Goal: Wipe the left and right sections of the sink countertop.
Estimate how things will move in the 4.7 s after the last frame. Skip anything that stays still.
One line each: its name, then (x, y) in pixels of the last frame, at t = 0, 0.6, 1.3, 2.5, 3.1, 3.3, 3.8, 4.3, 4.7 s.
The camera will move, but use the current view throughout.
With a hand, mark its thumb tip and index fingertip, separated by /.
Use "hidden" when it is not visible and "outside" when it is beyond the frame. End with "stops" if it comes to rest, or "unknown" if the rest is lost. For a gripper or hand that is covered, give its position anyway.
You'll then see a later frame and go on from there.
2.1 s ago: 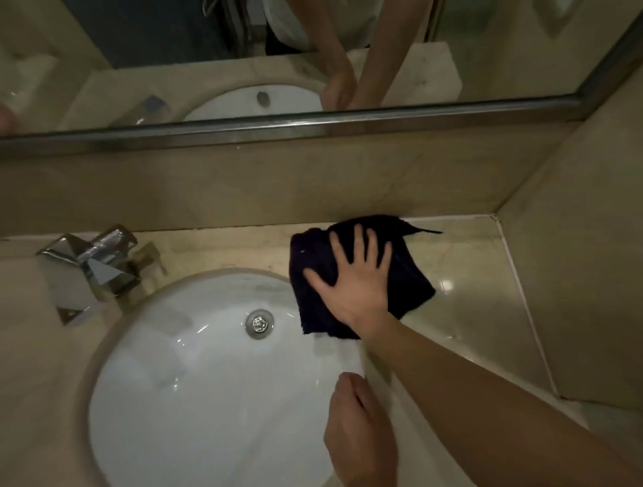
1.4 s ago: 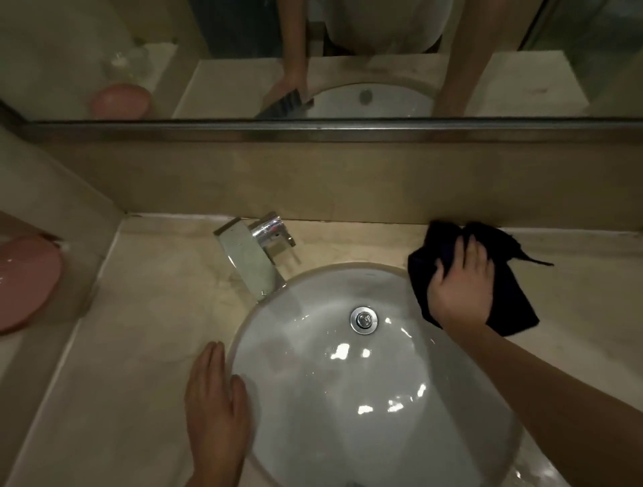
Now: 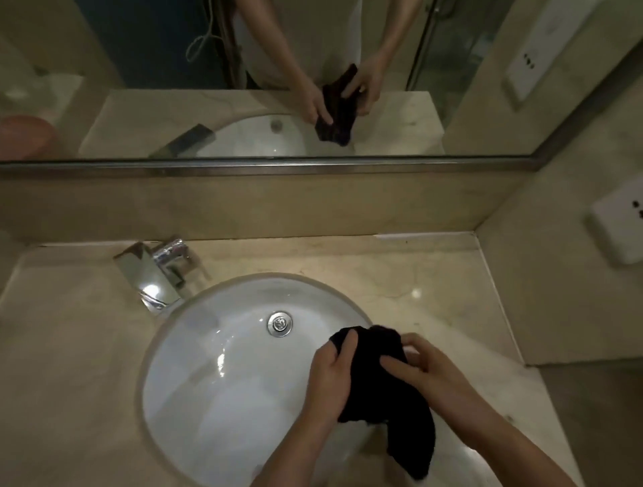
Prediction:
dark purple rag: (385, 390) (421, 272) (464, 276) (376, 370) (375, 397) (371, 393) (528, 442) (319, 418) (573, 484)
left hand: (356, 329)/(366, 349) (341, 365)/(354, 364) (322, 390)/(338, 384) (327, 455)/(345, 450) (328, 472)/(347, 469) (312, 472)/(334, 469) (311, 482)/(331, 479) (282, 481)/(302, 479) outside
right hand: (379, 358)/(379, 353) (418, 274)/(427, 253) (466, 276)/(466, 257) (380, 379)/(372, 353) (374, 416)/(373, 376) (379, 398)/(374, 370) (504, 462)/(520, 431) (329, 405)/(321, 385) outside/(567, 466)

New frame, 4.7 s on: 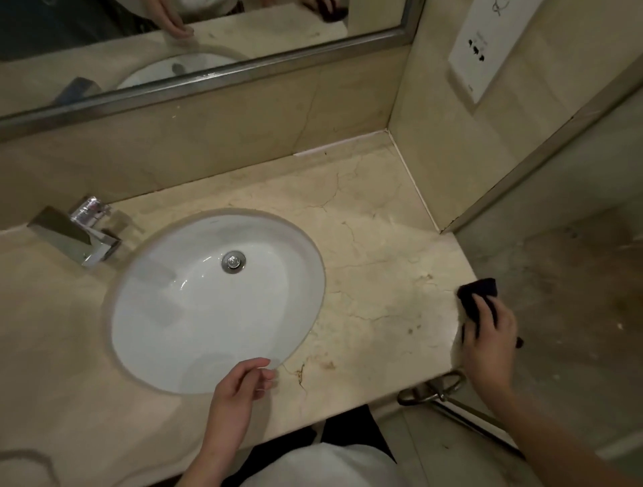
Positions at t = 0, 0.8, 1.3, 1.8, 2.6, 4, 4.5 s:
dark purple rag: (482, 309) (391, 279) (213, 399) (359, 348) (329, 366) outside (31, 430)
left hand: (255, 375)/(269, 368) (225, 387)/(241, 376) (179, 403)/(193, 395) (135, 449)/(148, 440) outside outside unknown
right hand: (475, 319)/(479, 299) (385, 285)/(386, 267) (208, 403)/(197, 385) (349, 367)/(356, 345) (328, 382)/(330, 358) outside unknown

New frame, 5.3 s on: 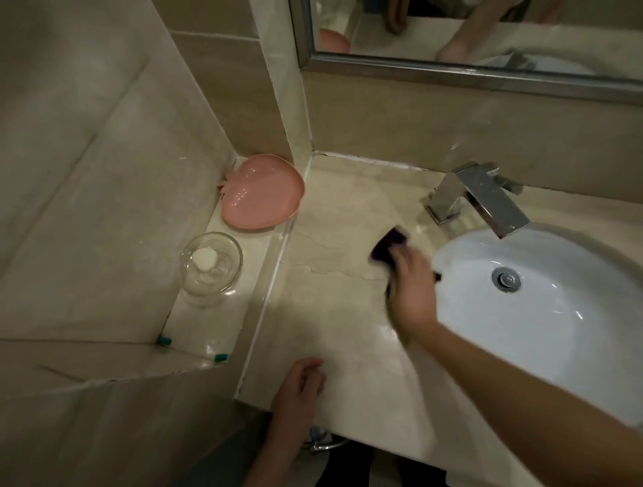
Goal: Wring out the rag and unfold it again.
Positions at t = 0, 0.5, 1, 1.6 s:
dark purple rag: (396, 256) (398, 388) (639, 425) outside
left hand: (315, 375)/(323, 369) (390, 373)/(391, 357) outside outside
right hand: (396, 277)/(395, 250) (390, 417)/(390, 355) (640, 482)/(611, 414) outside

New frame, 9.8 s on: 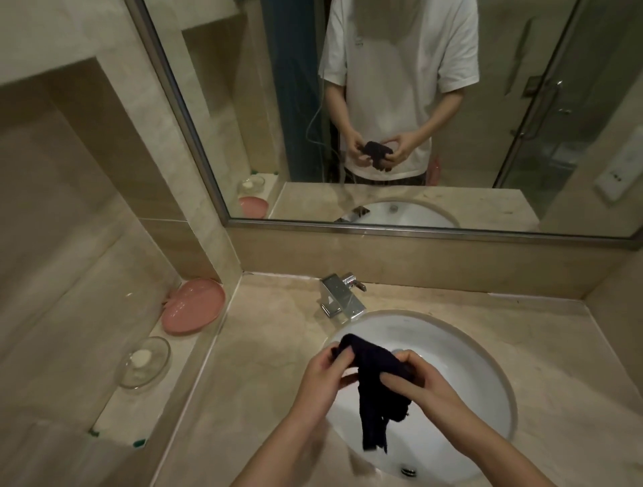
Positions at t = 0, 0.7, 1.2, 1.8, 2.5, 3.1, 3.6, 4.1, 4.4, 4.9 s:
dark purple rag: (378, 384) (406, 359) (402, 353) (418, 368) (391, 365) (385, 342) (416, 352) (451, 342) (447, 367) (410, 353)
left hand: (354, 349)/(363, 356) (388, 348)/(383, 344) (404, 334)/(396, 333) (377, 349)/(389, 330) (403, 347)/(412, 317) (360, 320)/(360, 307) (348, 333)/(354, 296) (366, 330)/(377, 315) (445, 391)/(431, 357) (409, 335)/(412, 326)
right hand: (377, 380)/(384, 375) (424, 351)/(444, 341) (416, 361)/(425, 342) (431, 288)/(430, 300) (449, 322)/(435, 361) (454, 328)/(445, 316) (472, 339)/(465, 319) (474, 292)/(469, 298) (431, 317)/(427, 316) (464, 315)/(419, 343)

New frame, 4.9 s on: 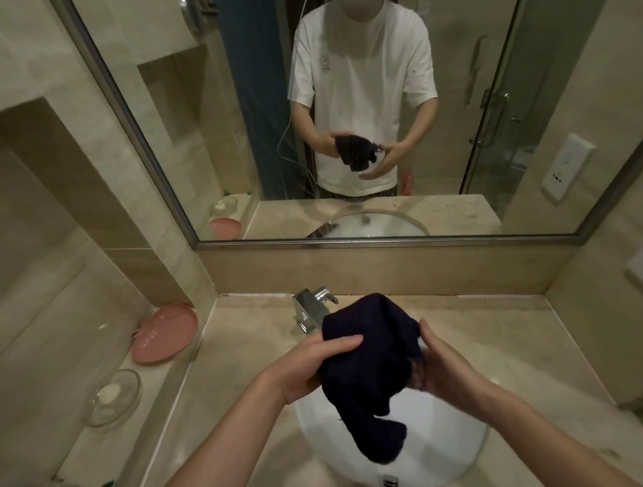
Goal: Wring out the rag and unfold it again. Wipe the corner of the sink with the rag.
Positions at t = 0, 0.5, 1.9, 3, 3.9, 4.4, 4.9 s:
dark purple rag: (369, 362) (356, 371) (378, 387) (362, 373) (327, 388) (239, 393) (176, 344)
left hand: (365, 345)/(371, 335) (354, 372)/(370, 349) (339, 345)/(336, 354) (362, 370)/(367, 357) (306, 401)/(285, 361) (208, 378)/(212, 389) (160, 362)/(161, 355)
right hand: (415, 320)/(379, 351) (371, 368)/(358, 351) (396, 362)/(397, 350) (384, 378)/(361, 367) (344, 370)/(342, 365) (249, 379)/(250, 357) (177, 323)/(183, 310)

